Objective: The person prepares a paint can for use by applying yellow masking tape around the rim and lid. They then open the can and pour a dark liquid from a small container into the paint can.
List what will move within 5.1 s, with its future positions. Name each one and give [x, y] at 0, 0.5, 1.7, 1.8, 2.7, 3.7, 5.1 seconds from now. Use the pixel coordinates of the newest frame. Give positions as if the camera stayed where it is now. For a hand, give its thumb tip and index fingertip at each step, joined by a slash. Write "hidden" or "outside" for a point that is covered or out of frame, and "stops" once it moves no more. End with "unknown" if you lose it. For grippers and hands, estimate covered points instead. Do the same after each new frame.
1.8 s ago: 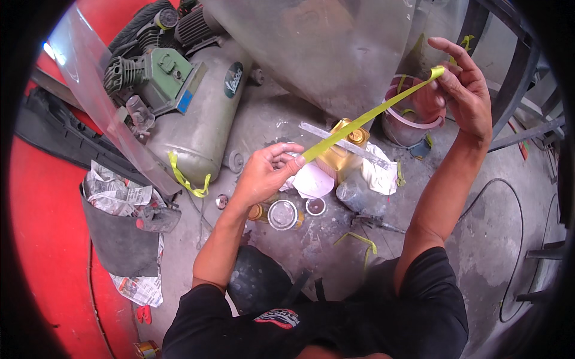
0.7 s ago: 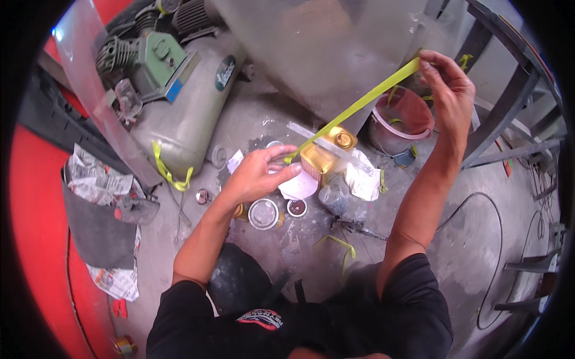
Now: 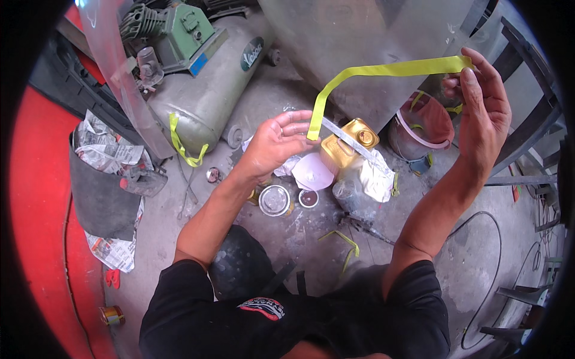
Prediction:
strip of yellow masking tape: [382, 70] [385, 76] [398, 92] [402, 112] [476, 128] [469, 129] [492, 104]
left hand: [312, 140]/[312, 115] [312, 134]/[311, 117] [310, 129]/[311, 114] [312, 132]/[312, 116] [327, 140]/[326, 128] [331, 178]/[333, 156] [310, 205]/[314, 174]
right hand: [467, 75]/[466, 54] [480, 77]/[476, 56] [482, 74]/[489, 61] [482, 76]/[489, 64] [503, 105]/[512, 96] [500, 100]/[508, 82] [510, 93]/[521, 94]

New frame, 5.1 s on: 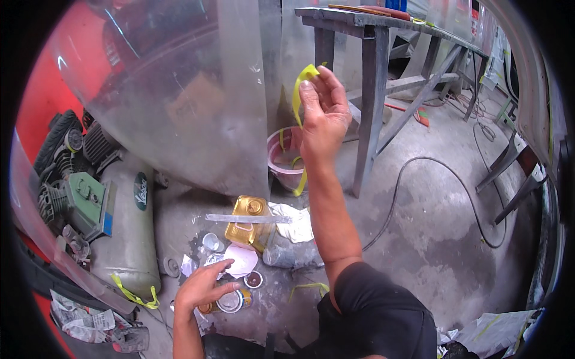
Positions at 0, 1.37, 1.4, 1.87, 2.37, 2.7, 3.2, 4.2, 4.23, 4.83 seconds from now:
strip of yellow masking tape: [296, 109] [264, 142] [265, 142] [278, 143] [280, 138] [298, 100] [281, 139] [288, 125] [288, 125] [285, 143]
right hand: [303, 85]/[319, 69] [265, 97]/[264, 91] [266, 97]/[265, 91] [275, 93]/[276, 89] [289, 88]/[288, 86] [311, 85]/[309, 84] [294, 89]/[302, 84] [297, 86]/[298, 83] [298, 86]/[297, 83] [293, 87]/[290, 84]

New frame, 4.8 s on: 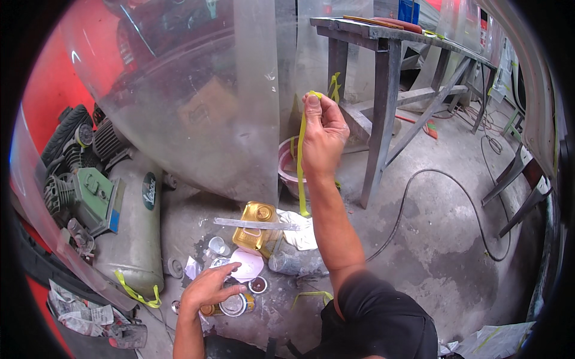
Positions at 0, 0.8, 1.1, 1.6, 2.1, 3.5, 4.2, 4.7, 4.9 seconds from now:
strip of yellow masking tape: [300, 153] [284, 138] [291, 123] [299, 145] [300, 134] [287, 136] [285, 150] [292, 150] [294, 148]
right hand: [310, 97]/[307, 94] [303, 102]/[325, 83] [304, 102]/[336, 80] [299, 105]/[340, 80] [306, 101]/[336, 84] [293, 110]/[318, 78] [284, 113]/[301, 85] [292, 105]/[296, 100] [298, 103]/[300, 99]

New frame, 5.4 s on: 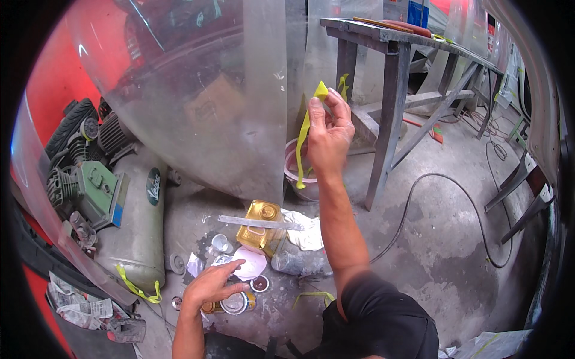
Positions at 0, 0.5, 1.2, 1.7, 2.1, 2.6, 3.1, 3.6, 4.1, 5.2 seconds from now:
strip of yellow masking tape: [303, 135] [305, 150] [299, 146] [302, 136] [315, 146] [393, 153] [401, 131] stops
white paper cone strainer: [250, 263] [250, 263] [250, 263] [250, 263] [250, 263] [250, 263] [250, 263] [250, 263] [247, 260] [230, 256]
round spray gun cup lid: [279, 261] [279, 261] [279, 261] [279, 261] [279, 261] [279, 261] [279, 261] [279, 261] [279, 261] [285, 249]
right hand: [313, 100]/[318, 95] [316, 100]/[317, 97] [319, 99]/[317, 97] [328, 98]/[336, 87] [333, 96]/[329, 100] [397, 110]/[397, 124] [403, 124]/[413, 129] [354, 248]/[359, 246] [319, 278]/[324, 269] [313, 282]/[326, 282]

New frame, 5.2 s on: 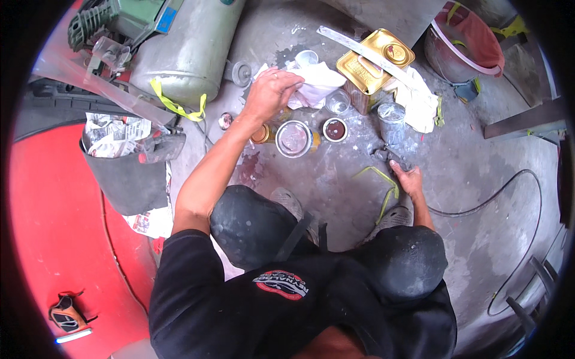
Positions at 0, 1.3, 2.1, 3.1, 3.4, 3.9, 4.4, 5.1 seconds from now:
white paper cone strainer: [314, 84] [302, 53] stops
spray gun with metal cup: [395, 139] [392, 141] [380, 156] [372, 186] [374, 176] [365, 162] [373, 163] [383, 152]
round spray gun cup lid: [391, 112] [389, 114] [379, 128] [370, 159] [429, 140] [404, 168] stops
left hand: [296, 88]/[301, 84] [310, 77]/[305, 60] [391, 158]/[372, 113] [390, 184]/[381, 134] [384, 186]/[376, 136] [375, 175]/[366, 131] [378, 177]/[373, 122] [332, 135]/[330, 127]
right hand: [390, 164]/[399, 170] [390, 165]/[397, 167] [375, 207]/[381, 193] [368, 163]/[379, 131] [444, 126]/[419, 123] [405, 170]/[409, 159] [363, 212]/[364, 185] [375, 190]/[382, 175]

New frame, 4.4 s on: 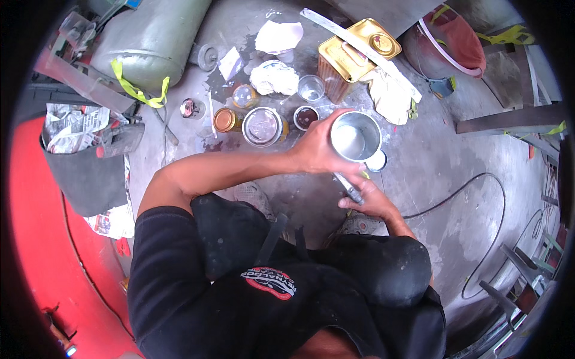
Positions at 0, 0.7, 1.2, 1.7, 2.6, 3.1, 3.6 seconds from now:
spray gun with metal cup: [353, 153] [360, 142] [367, 146] [377, 144] [395, 151] [409, 152] [408, 151]
small clear plastic cup: [311, 88] [311, 88] [311, 88] [315, 89] [348, 145] [360, 150] [358, 154]
left hand: [360, 167]/[355, 110] [306, 123]/[304, 114] [313, 100]/[315, 68] [308, 103]/[315, 72] [341, 156]/[364, 106] [349, 161]/[377, 108] [348, 163]/[376, 108]
right hand: [340, 204]/[339, 175] [350, 181]/[357, 165] [353, 181]/[361, 163] [359, 181]/[368, 164] [408, 200]/[406, 172] [430, 199]/[426, 176] [439, 195]/[437, 176]

